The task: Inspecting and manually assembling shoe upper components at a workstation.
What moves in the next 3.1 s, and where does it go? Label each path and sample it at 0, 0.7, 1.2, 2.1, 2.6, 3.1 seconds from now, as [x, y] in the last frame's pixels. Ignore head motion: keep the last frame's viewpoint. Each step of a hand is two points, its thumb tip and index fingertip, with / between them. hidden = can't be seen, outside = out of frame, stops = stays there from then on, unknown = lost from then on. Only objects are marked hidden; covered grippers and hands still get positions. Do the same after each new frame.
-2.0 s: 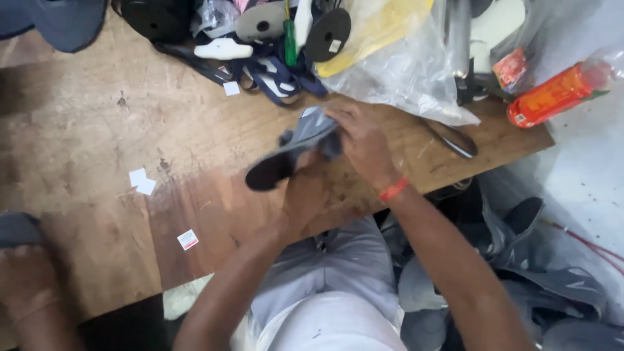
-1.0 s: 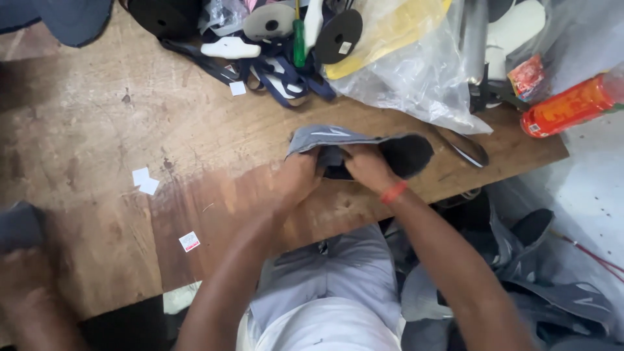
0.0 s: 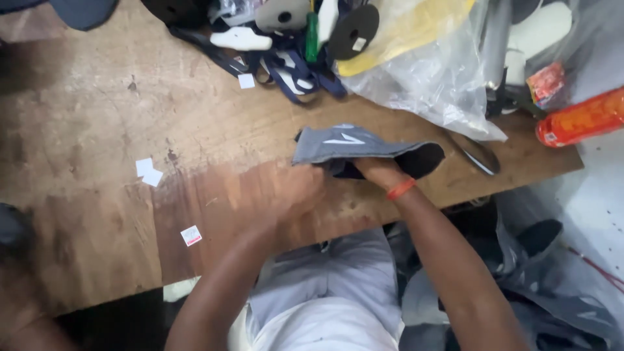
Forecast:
left hand: [322, 185]/[318, 184] [331, 168]/[328, 162] [326, 179]/[323, 181] [351, 197]/[343, 156] [340, 223]/[340, 198] [356, 226]/[341, 216]
right hand: [346, 148]/[344, 134] [345, 153]/[345, 138] [349, 148]/[345, 131] [349, 190]/[343, 178] [339, 175]/[326, 159] [330, 183]/[317, 172]

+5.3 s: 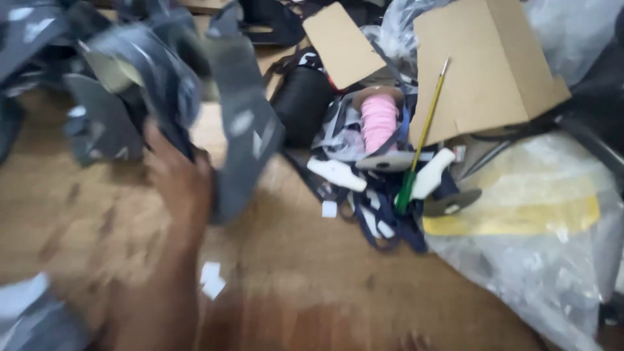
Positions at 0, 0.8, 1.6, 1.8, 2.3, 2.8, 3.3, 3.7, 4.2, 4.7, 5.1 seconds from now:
grey fabric shoe upper: [151, 83] [391, 233] outside outside outside [376, 247] [369, 227] [382, 230] [378, 225] [389, 214] [387, 220]
grey fabric shoe upper: [244, 127] [273, 183] stops
left hand: [198, 149]/[148, 115] [351, 270]/[352, 253] [372, 271]/[378, 230] [389, 274]/[404, 227] [426, 247]/[443, 239] [375, 271]/[383, 249] [353, 250]/[366, 233] [369, 249]/[372, 238] [374, 271]/[373, 257] [382, 270]/[375, 254] [385, 282]/[377, 266]
right hand: [402, 347]/[413, 330] [407, 290]/[463, 258] [445, 332]/[434, 310] [443, 344]/[428, 323] [452, 330]/[442, 307] [425, 276]/[415, 268] [393, 264]/[388, 253] [392, 268]/[395, 258] [389, 238]/[391, 238] [384, 229]/[384, 229] [375, 240]/[377, 246]

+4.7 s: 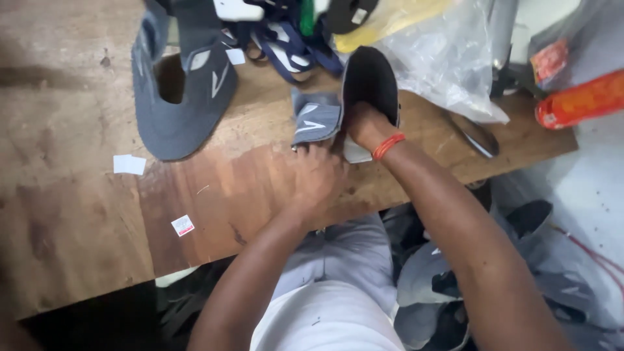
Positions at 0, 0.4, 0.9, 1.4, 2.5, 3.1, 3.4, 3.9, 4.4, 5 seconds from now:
grey fabric shoe upper: [346, 105] [345, 110] [339, 132] [351, 120] [330, 121] [334, 106] [332, 126] [337, 129] [356, 127] [306, 128]
left hand: [346, 163]/[338, 149] [351, 172]/[341, 160] [353, 157]/[352, 133] [353, 157]/[351, 127] [318, 166]/[324, 147] [329, 128]/[332, 115] [322, 165]/[329, 142] [325, 188]/[326, 171] [336, 179]/[339, 163] [310, 146]/[313, 128]
right hand: [344, 123]/[345, 124] [336, 136]/[340, 142] [352, 149]/[348, 125] [346, 149]/[344, 139] [346, 155]/[335, 132] [347, 152]/[343, 140] [353, 161]/[345, 133] [348, 147]/[341, 132] [353, 151]/[346, 144] [334, 142]/[334, 132]

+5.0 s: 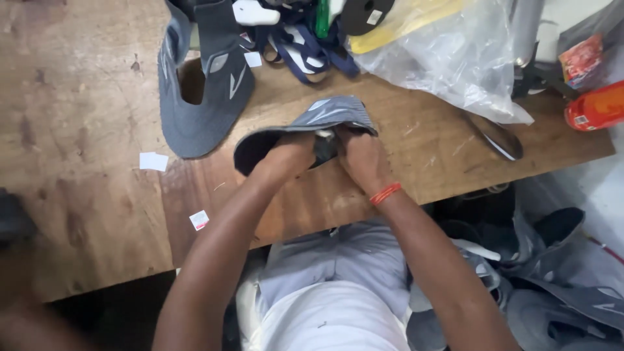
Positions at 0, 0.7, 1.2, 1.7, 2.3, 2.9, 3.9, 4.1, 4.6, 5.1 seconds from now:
grey fabric shoe upper: [310, 127] [312, 129] [328, 127] [315, 119] [326, 142] [325, 138] [331, 138] [318, 138] [345, 136] [357, 128]
left hand: [315, 145]/[318, 127] [325, 142]/[327, 131] [336, 124]/[336, 110] [337, 116]/[342, 102] [326, 163]/[325, 138] [318, 159]/[321, 141] [332, 163]/[328, 148] [334, 164]/[330, 150] [342, 167]/[333, 137] [320, 138]/[325, 126]
right hand: [336, 141]/[337, 131] [341, 149]/[338, 137] [355, 142]/[353, 131] [350, 140]/[351, 134] [338, 185]/[350, 147] [349, 175]/[346, 150] [350, 145]/[345, 133] [354, 159]/[343, 137] [333, 177]/[332, 174] [333, 145]/[332, 126]

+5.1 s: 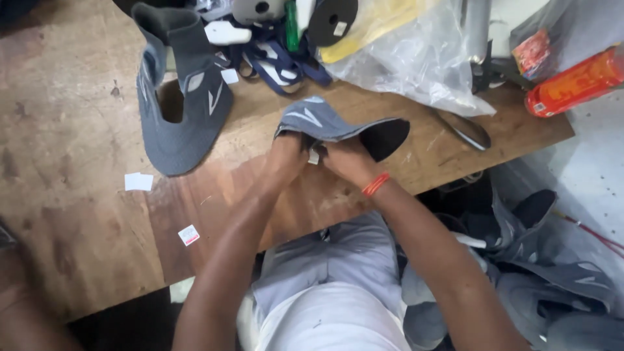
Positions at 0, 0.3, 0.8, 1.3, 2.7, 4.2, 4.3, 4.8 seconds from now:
grey fabric shoe upper: [339, 129] [348, 128] [350, 131] [356, 129] [348, 133] stops
left hand: [304, 141]/[309, 129] [313, 149]/[323, 133] [317, 146]/[320, 131] [315, 154]/[326, 142] [314, 145]/[319, 131] [311, 184]/[310, 182] [326, 180]/[317, 178] [336, 184]/[320, 178]
right hand: [318, 146]/[315, 129] [325, 141]/[321, 128] [343, 148]/[328, 131] [327, 141]/[336, 120] [338, 147]/[326, 129] [342, 135]/[342, 113] [343, 139]/[342, 123] [347, 148]/[345, 129]

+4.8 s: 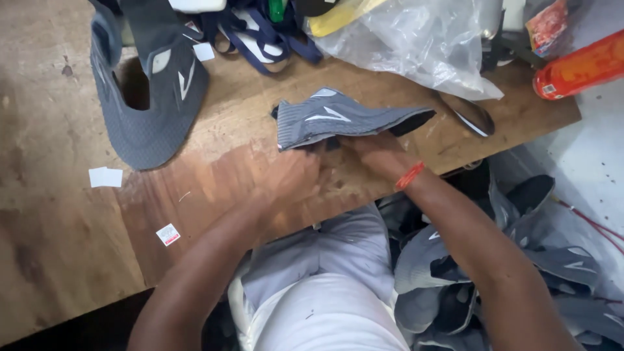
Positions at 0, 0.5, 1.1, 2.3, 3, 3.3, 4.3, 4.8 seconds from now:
grey fabric shoe upper: [146, 83] [146, 83] [146, 83] [194, 55] [372, 214] [329, 113] [350, 86] [350, 108]
left hand: [330, 175]/[313, 168] [337, 181]/[331, 139] [332, 196]/[322, 188] [222, 84]/[204, 85] [337, 117]/[355, 93] [380, 210]/[381, 200] [328, 131]/[330, 110] [338, 174]/[326, 157]
right hand: [342, 136]/[339, 115] [348, 127]/[331, 115] [322, 169]/[301, 152] [317, 184]/[307, 176] [387, 168]/[382, 135] [372, 134]/[371, 132] [354, 124]/[360, 111] [363, 138]/[361, 133]

